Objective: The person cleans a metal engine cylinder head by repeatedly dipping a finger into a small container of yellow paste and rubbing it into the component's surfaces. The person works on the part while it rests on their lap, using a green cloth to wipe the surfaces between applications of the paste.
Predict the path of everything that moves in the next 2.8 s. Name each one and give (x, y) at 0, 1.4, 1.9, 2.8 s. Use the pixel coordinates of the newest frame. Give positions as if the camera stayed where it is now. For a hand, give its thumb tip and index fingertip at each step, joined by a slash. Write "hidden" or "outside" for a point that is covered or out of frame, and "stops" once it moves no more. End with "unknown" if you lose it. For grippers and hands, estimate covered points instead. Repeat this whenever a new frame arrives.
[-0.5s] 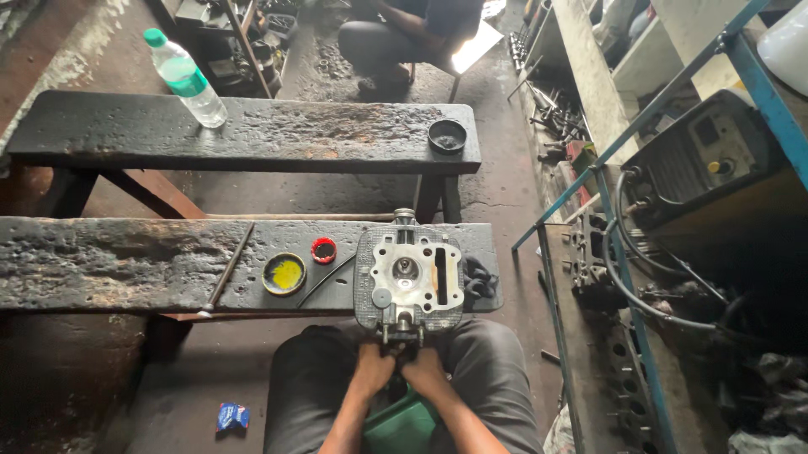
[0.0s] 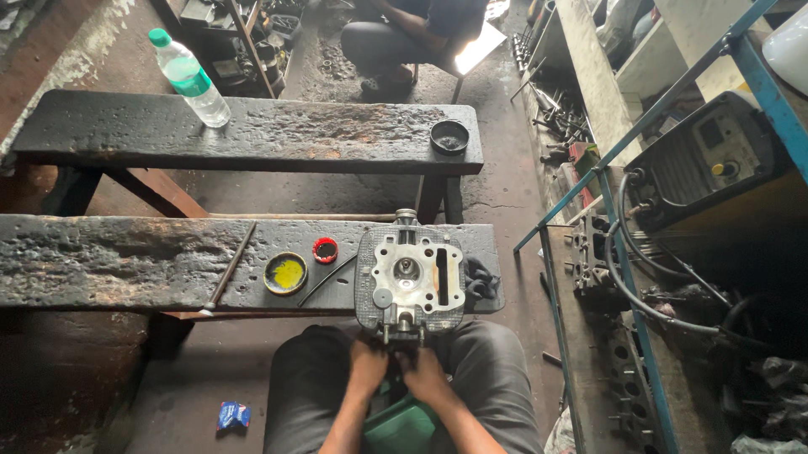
right hand: (398, 355)/(396, 350) (395, 365)/(394, 360) (396, 364)/(394, 350) (396, 377)/(390, 366)

